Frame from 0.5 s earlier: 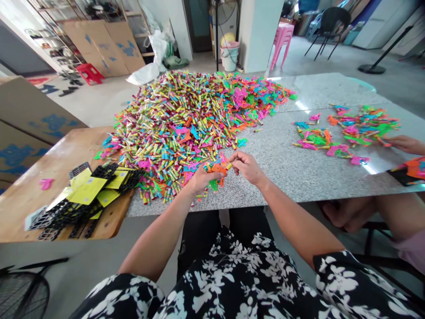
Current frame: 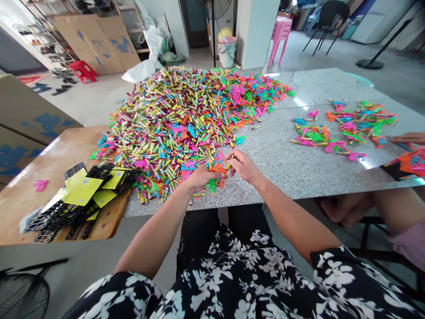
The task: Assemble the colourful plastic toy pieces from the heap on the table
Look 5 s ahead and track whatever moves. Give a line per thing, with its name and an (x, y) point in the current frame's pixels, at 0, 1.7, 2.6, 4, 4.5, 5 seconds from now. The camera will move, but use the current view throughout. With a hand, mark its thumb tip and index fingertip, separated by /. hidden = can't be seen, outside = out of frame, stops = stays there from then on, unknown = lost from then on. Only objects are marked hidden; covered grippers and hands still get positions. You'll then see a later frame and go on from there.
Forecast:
blue toy gun: hidden (205, 163) (205, 165) (216, 181) (218, 184) (220, 184)
left hand: (226, 177)/(224, 174) (205, 167)/(203, 167) (206, 168)/(202, 165) (219, 176)/(214, 177) (221, 180)/(217, 179) (226, 179)/(218, 180)
right hand: (229, 162)/(227, 161) (217, 156)/(219, 156) (220, 163)/(221, 162) (223, 174)/(227, 179) (229, 179)/(230, 184) (229, 181)/(231, 185)

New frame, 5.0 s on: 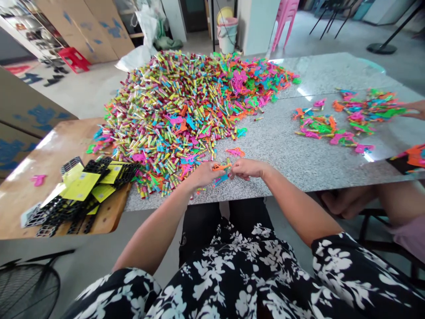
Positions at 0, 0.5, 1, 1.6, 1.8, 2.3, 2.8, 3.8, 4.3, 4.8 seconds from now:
blue toy gun: (221, 178) (273, 131) (273, 128) (273, 128) (273, 128) (273, 128) (273, 128) (273, 128) (273, 128) hidden
green toy gun: hidden (206, 176) (206, 170) (211, 166) (214, 168) (307, 141) (307, 141) (307, 141) (307, 141) hidden
small foil tube: hidden (228, 164) (220, 164) (219, 165) (220, 165) hidden hidden hidden hidden hidden
green toy gun: hidden hidden hidden hidden hidden (206, 174) (203, 169) (211, 167) (223, 166) hidden
left hand: (226, 173)/(219, 174) (213, 164)/(211, 166) (211, 158)/(209, 158) (215, 157)/(212, 159) (218, 157)/(214, 160) (206, 161)/(209, 162) (207, 161)/(203, 152) (219, 168)/(215, 150) (231, 170)/(229, 154) (236, 155)/(236, 148)
right hand: (230, 175)/(232, 179) (248, 145)/(247, 151) (219, 162)/(221, 163) (219, 163)/(221, 165) (217, 166)/(220, 169) (238, 151)/(238, 153) (217, 159)/(220, 162) (218, 156)/(223, 161) (226, 163)/(229, 164) (272, 124)/(271, 123)

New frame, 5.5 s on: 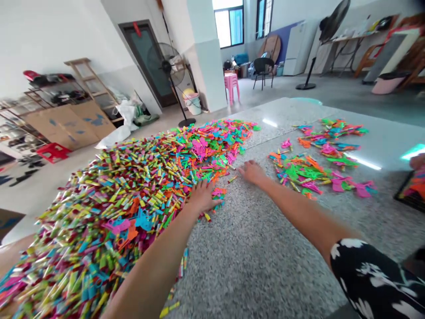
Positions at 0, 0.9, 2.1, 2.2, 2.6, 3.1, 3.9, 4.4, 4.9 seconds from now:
bunch of colourful toy pieces: (220, 180) (210, 213) (223, 261) (222, 262) (224, 258) (217, 279) hidden hidden hidden
orange toy gun: hidden hidden hidden hidden hidden (188, 261) outside outside (252, 243)
small foil tube: hidden hidden hidden hidden (273, 279) (266, 278) (236, 309) (240, 307) (274, 252)
pink toy gun: hidden hidden hidden hidden hidden hidden (210, 308) (215, 310) (215, 294)
left hand: (221, 202)/(213, 182) (213, 245)/(209, 232) (213, 267)/(221, 251) (213, 268)/(221, 251) (229, 298)/(238, 257) (203, 263)/(209, 257) (212, 313)/(221, 295) outside/(228, 302) (217, 289)/(224, 284)
right hand: (239, 169)/(243, 164) (204, 199)/(205, 193) (263, 276)/(247, 254) (268, 273)/(252, 256) (285, 286)/(269, 277) (270, 290)/(267, 281) outside/(235, 300) outside/(238, 304) (269, 252)/(271, 248)

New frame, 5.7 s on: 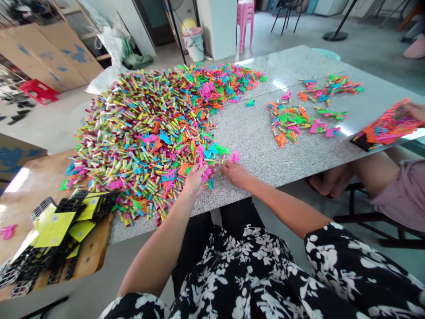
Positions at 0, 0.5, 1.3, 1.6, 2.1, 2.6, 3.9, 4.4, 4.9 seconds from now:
pink toy gun: (205, 172) (205, 169) (214, 170) (283, 130) hidden hidden hidden hidden hidden
pink toy gun: (233, 158) (233, 158) (233, 158) (233, 158) (218, 158) (210, 158) (212, 158) (224, 148) (275, 111)
small foil tube: hidden hidden hidden hidden (226, 158) (222, 159) (221, 161) (219, 160) (278, 125)
left hand: (210, 164)/(208, 165) (207, 160)/(206, 160) (216, 163)/(215, 163) (221, 166)/(220, 164) (215, 166)/(213, 164) (212, 167)/(209, 165) (216, 163)/(212, 172) (219, 165)/(210, 174) (212, 168)/(211, 162)
right hand: (225, 172)/(223, 172) (217, 167)/(219, 166) (220, 175)/(221, 175) (272, 141)/(273, 140) (229, 162)/(225, 158) (226, 163)/(220, 160) (224, 161)/(224, 159) (223, 161)/(222, 160) (256, 132)/(256, 141)

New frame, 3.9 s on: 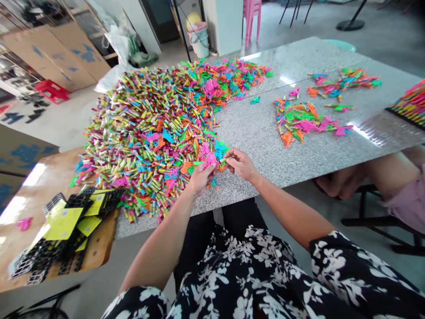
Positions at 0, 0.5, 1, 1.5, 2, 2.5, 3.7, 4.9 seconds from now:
pink toy gun: (209, 160) (211, 160) (277, 114) hidden hidden hidden hidden hidden
small foil tube: (222, 161) (221, 160) (283, 124) hidden hidden hidden hidden hidden
blue toy gun: (220, 149) (220, 149) (220, 149) (219, 148) (217, 151) (197, 156) (210, 154) (269, 125)
small foil tube: hidden hidden hidden hidden (231, 153) (223, 159) (222, 150) hidden
left hand: (217, 163)/(213, 172) (221, 165)/(211, 174) (213, 168)/(213, 161) (223, 155)/(214, 150) (215, 158)/(215, 153) (202, 156)/(202, 158) (210, 155)/(213, 158) (218, 178)/(216, 173)
right hand: (226, 161)/(225, 159) (225, 161)/(224, 159) (260, 131)/(260, 140) (222, 171)/(220, 166) (233, 155)/(229, 155) (220, 162)/(220, 163) (222, 153)/(223, 156) (219, 158)/(219, 157)

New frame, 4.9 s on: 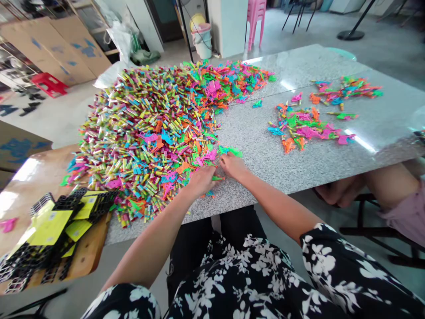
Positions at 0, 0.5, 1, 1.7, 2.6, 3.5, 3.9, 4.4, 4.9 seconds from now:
orange toy gun: (214, 178) (211, 172) (209, 165) (214, 163) hidden hidden hidden hidden hidden
green toy gun: (234, 152) (234, 152) (234, 152) (234, 152) (230, 152) (207, 151) (211, 152) (220, 158) (271, 125)
yellow foil tube: hidden hidden hidden hidden hidden (217, 154) (221, 155) (229, 158) (262, 122)
right hand: (220, 162)/(220, 161) (219, 162)/(221, 162) (218, 164)/(219, 164) (224, 166)/(223, 165) (232, 161)/(231, 160) (219, 156)/(217, 154) (224, 155)/(221, 155) (229, 156)/(229, 157) (231, 156)/(228, 155)

